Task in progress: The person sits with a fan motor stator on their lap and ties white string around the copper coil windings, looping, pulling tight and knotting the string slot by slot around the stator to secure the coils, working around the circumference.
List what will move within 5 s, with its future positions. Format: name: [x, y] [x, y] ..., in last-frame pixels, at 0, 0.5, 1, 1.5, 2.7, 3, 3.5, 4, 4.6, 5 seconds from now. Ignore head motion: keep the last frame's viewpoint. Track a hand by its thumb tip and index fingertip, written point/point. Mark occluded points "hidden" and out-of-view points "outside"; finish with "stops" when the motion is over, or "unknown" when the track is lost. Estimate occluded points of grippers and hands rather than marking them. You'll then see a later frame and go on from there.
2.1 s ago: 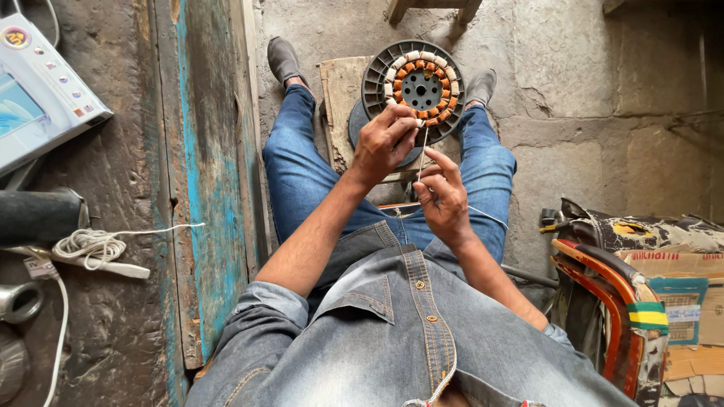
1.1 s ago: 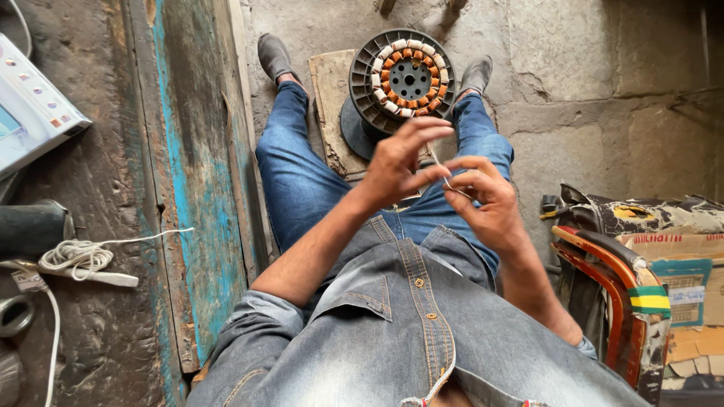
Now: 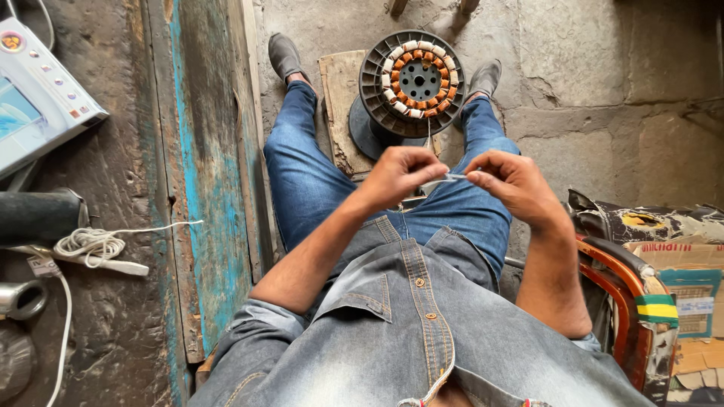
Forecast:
white tying string: [450, 177] [425, 131] [450, 116] [458, 121] [429, 123] [427, 124] [416, 123] [454, 156] [472, 181] [475, 186]
left hand: [444, 169]/[442, 175] [391, 127]/[390, 130] [345, 149]/[336, 143] [354, 153]/[346, 148] [427, 152]/[422, 132] [424, 142]/[424, 130] [394, 121]/[399, 115] [438, 65]/[448, 39] [416, 83]/[418, 60] [435, 127]/[439, 106]
right hand: [471, 176]/[467, 175] [479, 131]/[477, 124] [456, 83]/[457, 76] [454, 94]/[451, 88] [432, 118]/[432, 123] [436, 126]/[438, 132] [433, 152]/[437, 160] [496, 213]/[502, 217] [513, 259]/[518, 264] [524, 273]/[538, 272]

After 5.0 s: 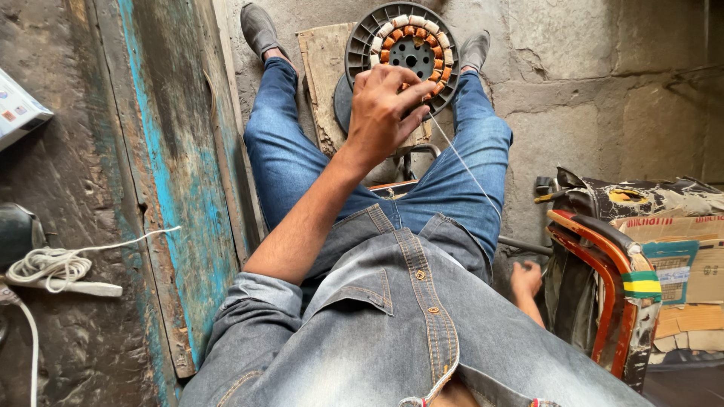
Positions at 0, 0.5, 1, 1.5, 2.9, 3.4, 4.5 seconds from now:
white tying string: [466, 167] [438, 126] [443, 118] [425, 123] [469, 148] [439, 144] [479, 107]
left hand: [426, 109]/[430, 87] [413, 106]/[417, 93] [411, 109]/[417, 97] [410, 114]/[417, 98] [417, 137]/[414, 153] [458, 167]/[456, 144] [333, 138]/[318, 139]
right hand: [512, 250]/[526, 249] [452, 138]/[457, 123] [469, 134]/[455, 152] [452, 125]/[450, 148] [557, 156]/[552, 157] [450, 163]/[445, 157] [476, 78]/[479, 71]

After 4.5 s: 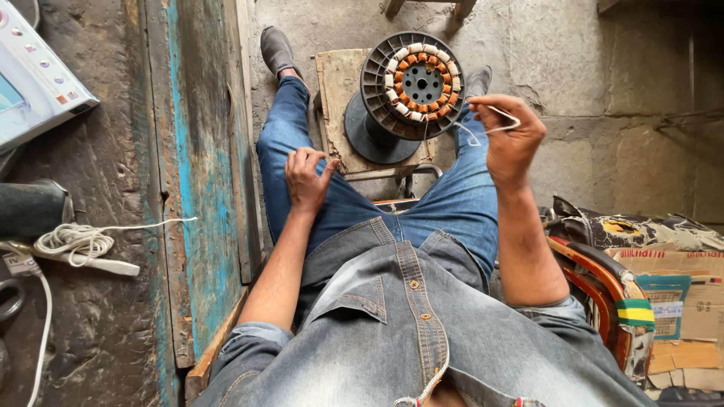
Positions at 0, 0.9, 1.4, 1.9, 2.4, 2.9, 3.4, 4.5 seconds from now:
white tying string: [481, 131] [446, 106] [429, 106] [426, 123] [430, 115] [435, 167] [438, 157] [423, 177]
left hand: [341, 153]/[326, 154] [342, 153]/[328, 157] [371, 156]/[365, 153] [417, 135]/[413, 125] [432, 141]/[435, 128] [450, 261]/[444, 255] [446, 225]/[450, 215] [430, 104]/[429, 101]
right hand: [479, 105]/[483, 98] [435, 103]/[436, 102] [422, 133]/[441, 104] [432, 135]/[436, 131] [451, 128]/[445, 128] [457, 148]/[455, 146] [443, 188]/[434, 192] [416, 227]/[420, 228]

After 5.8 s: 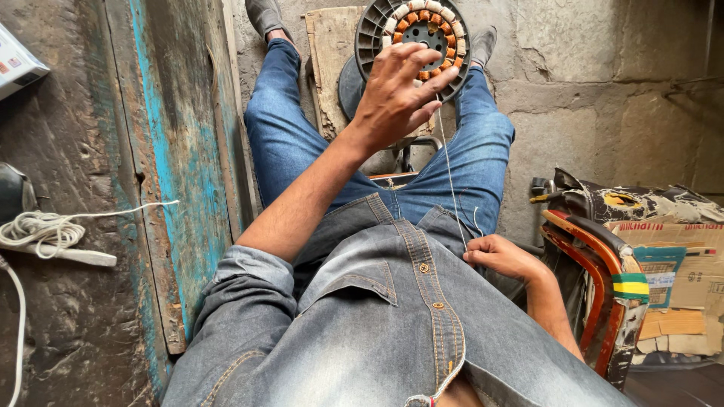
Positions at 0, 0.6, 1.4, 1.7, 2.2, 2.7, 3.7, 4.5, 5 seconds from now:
white tying string: [449, 172] [453, 171] [444, 170] [446, 113] [432, 135] [413, 135] [420, 115] [417, 133] [424, 141]
left hand: [431, 106]/[444, 76] [428, 90]/[428, 85] [420, 91]/[429, 80] [424, 89]/[423, 80] [424, 90]/[423, 82] [423, 93]/[422, 85] [414, 98]/[427, 87] [422, 92]/[418, 88] [418, 96]/[416, 91]
right hand: [464, 257]/[479, 266] [477, 264]/[478, 264] [466, 218]/[470, 207] [435, 128]/[443, 122] [454, 141]/[447, 155] [420, 120]/[434, 109] [429, 137]/[425, 157] [421, 145]/[425, 160] [422, 152]/[429, 171]

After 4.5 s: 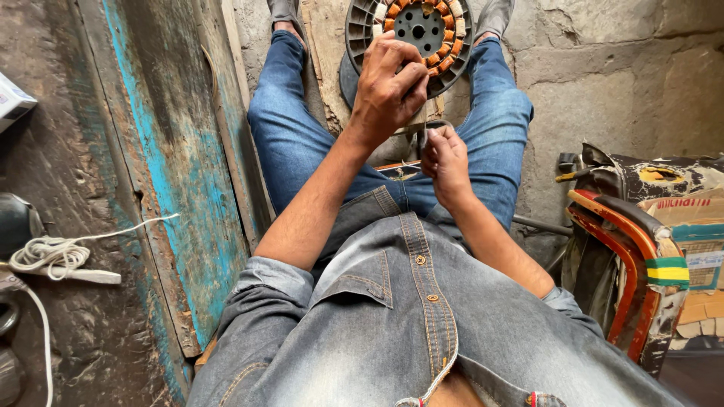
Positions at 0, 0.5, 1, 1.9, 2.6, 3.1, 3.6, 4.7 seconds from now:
white tying string: [425, 119] [432, 127] [426, 121] [525, 103] [494, 84] [487, 122] [500, 102] [461, 64]
left hand: [426, 76]/[422, 72] [422, 81]/[419, 76] [424, 79]/[418, 73] [422, 76]/[418, 68] [422, 68]/[466, 62] [453, 121]/[436, 129] [389, 138]/[376, 125] [362, 132]/[356, 134]
right hand: [431, 130]/[436, 146] [432, 138]/[441, 156] [438, 133]/[443, 154] [634, 152]/[598, 150] [527, 118]/[521, 119] [535, 138]/[534, 138] [525, 63]/[532, 57] [448, 33]/[442, 29]

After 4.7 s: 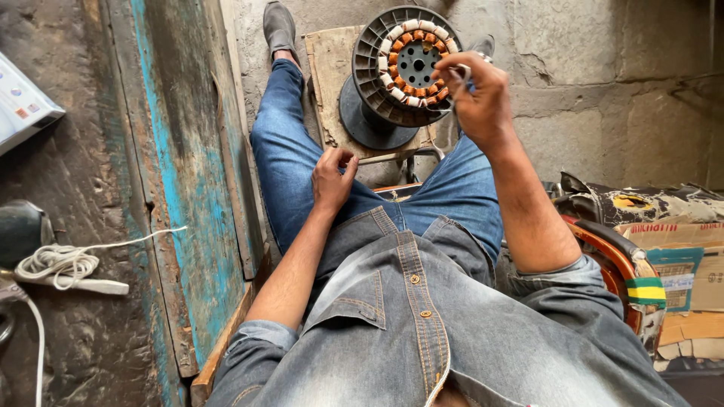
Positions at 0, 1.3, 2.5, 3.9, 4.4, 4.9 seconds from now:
white tying string: [452, 96] [418, 104] [437, 122] [429, 126] [426, 131] [430, 133]
left hand: [357, 156]/[351, 158] [356, 158]/[350, 160] [405, 107]/[410, 106] [418, 116]/[422, 102] stops
right hand: [440, 69]/[436, 65] [429, 115]/[430, 119] [487, 167]/[489, 167] [427, 145]/[422, 150] [446, 155]/[445, 177] [460, 142]/[463, 168]

